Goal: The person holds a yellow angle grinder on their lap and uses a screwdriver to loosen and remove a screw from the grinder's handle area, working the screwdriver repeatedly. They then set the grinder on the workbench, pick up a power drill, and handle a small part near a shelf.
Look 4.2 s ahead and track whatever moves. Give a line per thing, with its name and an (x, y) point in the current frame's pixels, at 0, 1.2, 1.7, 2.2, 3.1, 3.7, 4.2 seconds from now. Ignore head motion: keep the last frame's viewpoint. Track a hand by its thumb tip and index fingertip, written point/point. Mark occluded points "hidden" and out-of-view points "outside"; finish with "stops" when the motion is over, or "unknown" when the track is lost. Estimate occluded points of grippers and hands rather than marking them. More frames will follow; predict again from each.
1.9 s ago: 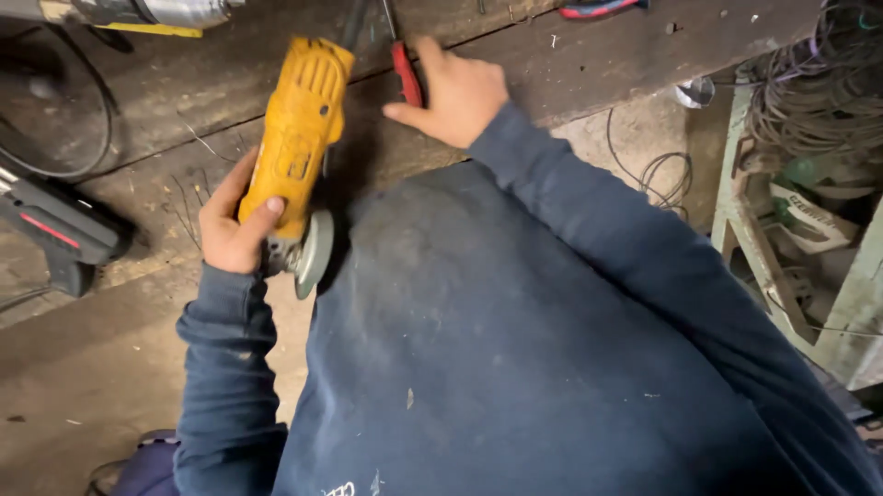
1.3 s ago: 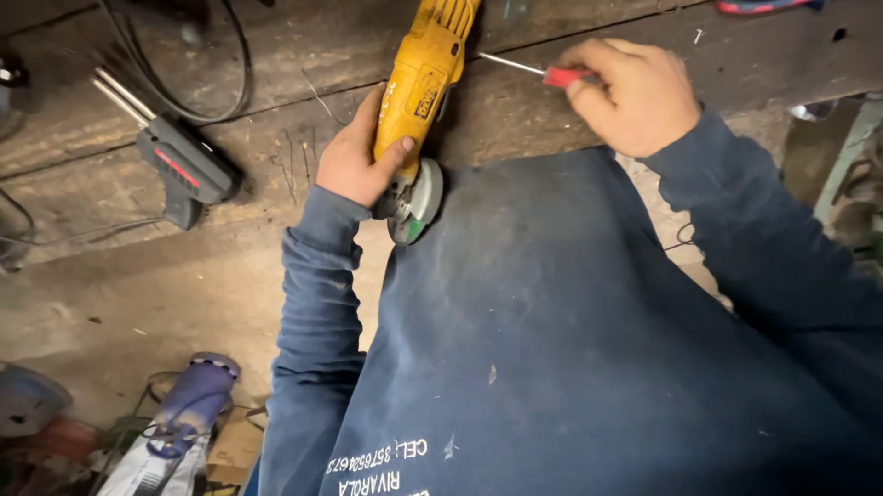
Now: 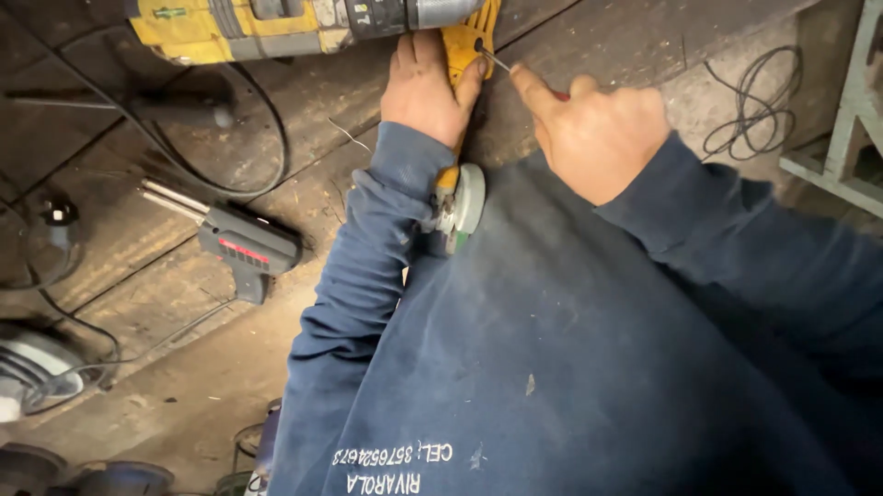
yellow angle grinder: (462, 76) (453, 97) (427, 119) (446, 134) (500, 157) (509, 157) (552, 195)
red-handled screwdriver: (531, 83) (631, 18) outside stops
left hand: (482, 62)/(431, 25) (457, 150)/(405, 86) (452, 169)/(388, 141) (462, 172)/(415, 146) (468, 209)/(479, 171) (483, 217)/(475, 159) (523, 214)/(502, 127)
right hand: (539, 119)/(518, 68) (636, 40)/(647, 9) unknown

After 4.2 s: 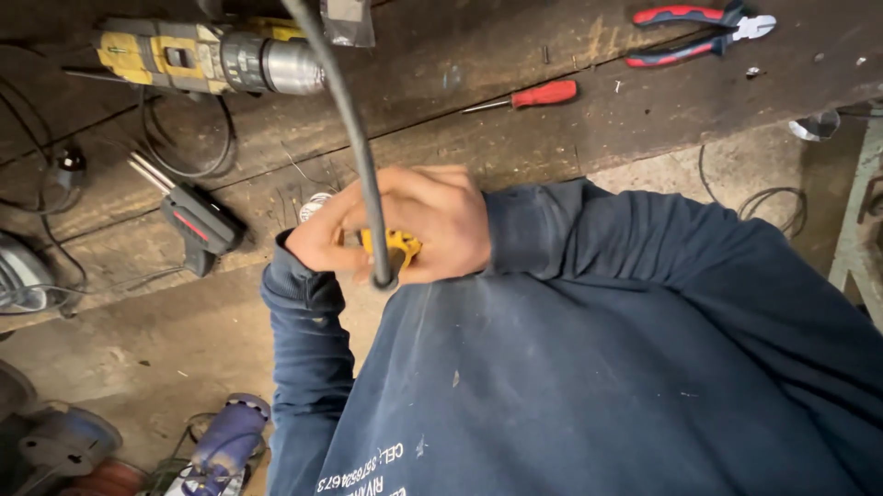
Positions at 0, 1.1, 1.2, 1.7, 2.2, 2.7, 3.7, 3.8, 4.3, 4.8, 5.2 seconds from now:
yellow angle grinder: (386, 245) (379, 296) (384, 301) (378, 302) (380, 294) (375, 295) stops
red-handled screwdriver: (530, 98) (530, 98) (530, 98) (530, 98) (530, 98) (530, 98) (530, 98) (530, 98) (530, 98) (477, 95) (469, 145)
left hand: (379, 257)/(388, 179) (362, 328)/(398, 266) (369, 331)/(399, 272) (365, 337)/(391, 282) (370, 329)/(391, 275) (366, 330)/(388, 277) (366, 327)/(386, 280) (368, 326)/(387, 281) (363, 310)/(395, 265) (366, 298)/(399, 269) (359, 303)/(397, 269)
right hand: (367, 279)/(354, 220) (539, 49)/(528, 42) (507, 94)/(497, 86) (410, 275)/(399, 264) (410, 269)/(398, 257) (402, 283)/(383, 258) (396, 275)/(387, 255) (396, 276)/(384, 257) (403, 241)/(391, 223) (519, 96)/(510, 69) (485, 135)/(496, 81)

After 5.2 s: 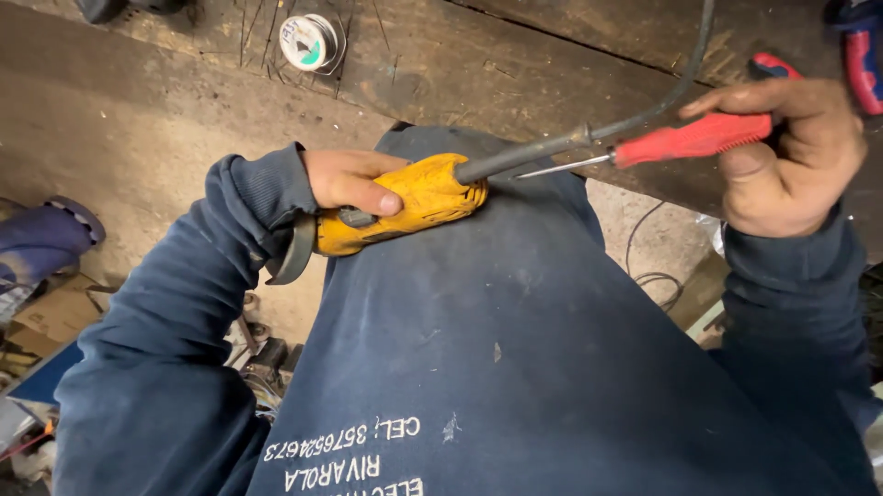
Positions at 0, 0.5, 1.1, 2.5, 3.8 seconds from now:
red-handled screwdriver: (662, 145) (648, 142) (640, 154) (635, 204) (645, 147)
left hand: (395, 208)/(430, 192) (399, 207)/(429, 191) (403, 211)/(430, 199) (416, 229)/(435, 205) (406, 216)/(438, 186)
right hand: (718, 156)/(747, 108) (690, 158)/(725, 102) (684, 176)/(712, 116) (650, 222)/(667, 181) (680, 186)/(685, 142)

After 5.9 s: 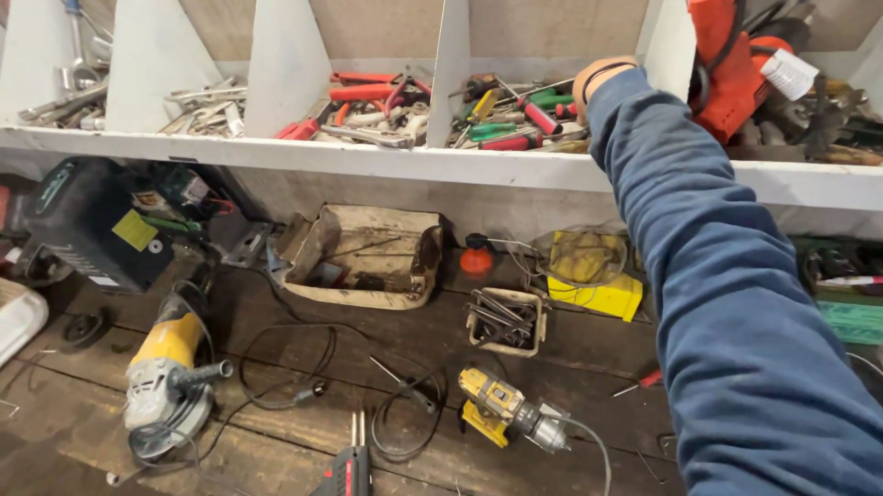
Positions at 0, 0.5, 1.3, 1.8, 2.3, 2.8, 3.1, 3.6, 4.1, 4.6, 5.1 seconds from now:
red and black bit screwdriver: (567, 110) (541, 19) outside outside outside outside outside outside outside outside outside
right hand: (583, 96)/(586, 85) (560, 40)/(567, 8) outside outside outside outside outside outside outside outside outside/(678, 491)

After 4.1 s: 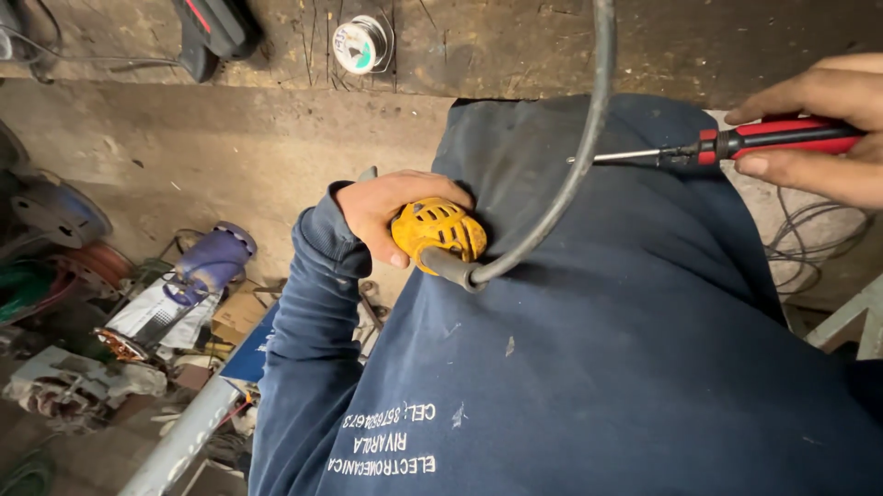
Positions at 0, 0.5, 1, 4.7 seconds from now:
yellow angle grinder: (436, 234) (430, 232) (424, 243) (411, 174)
red and black bit screwdriver: (731, 145) (748, 21) outside hidden
left hand: (401, 270)/(464, 205) (399, 274)/(457, 206) (403, 281)/(453, 213) (403, 197)/(433, 150)
right hand: (748, 175)/(738, 119) (768, 48)/outside outside outside

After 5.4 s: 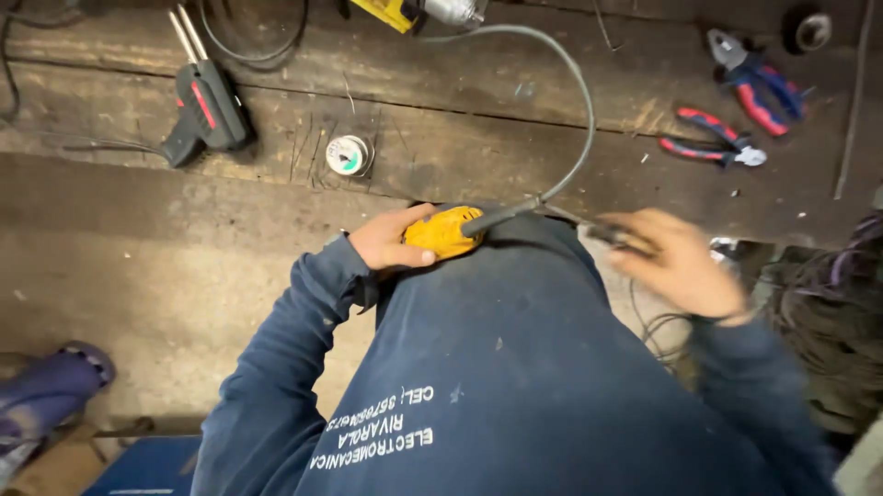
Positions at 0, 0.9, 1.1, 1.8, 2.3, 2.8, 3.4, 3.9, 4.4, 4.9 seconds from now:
yellow angle grinder: (439, 234) (437, 242) (437, 242) (435, 245) (434, 244) (428, 248) stops
worn black and tan screwdriver: (607, 234) (597, 221) (595, 220) (597, 220) (594, 212) (604, 215) (604, 213) (598, 218) (594, 214) (597, 210)
left hand: (432, 261)/(440, 223) (421, 263)/(451, 234) (422, 261)/(452, 235) (426, 262)/(453, 242) stops
right hand: (615, 264)/(612, 220) (629, 248)/(618, 205) (628, 246)/(617, 202) (636, 243)/(626, 203) (640, 234)/(626, 194) (644, 237)/(621, 195) (640, 228)/(618, 198) (634, 231)/(615, 206) (633, 228)/(607, 202) (647, 226)/(606, 195)

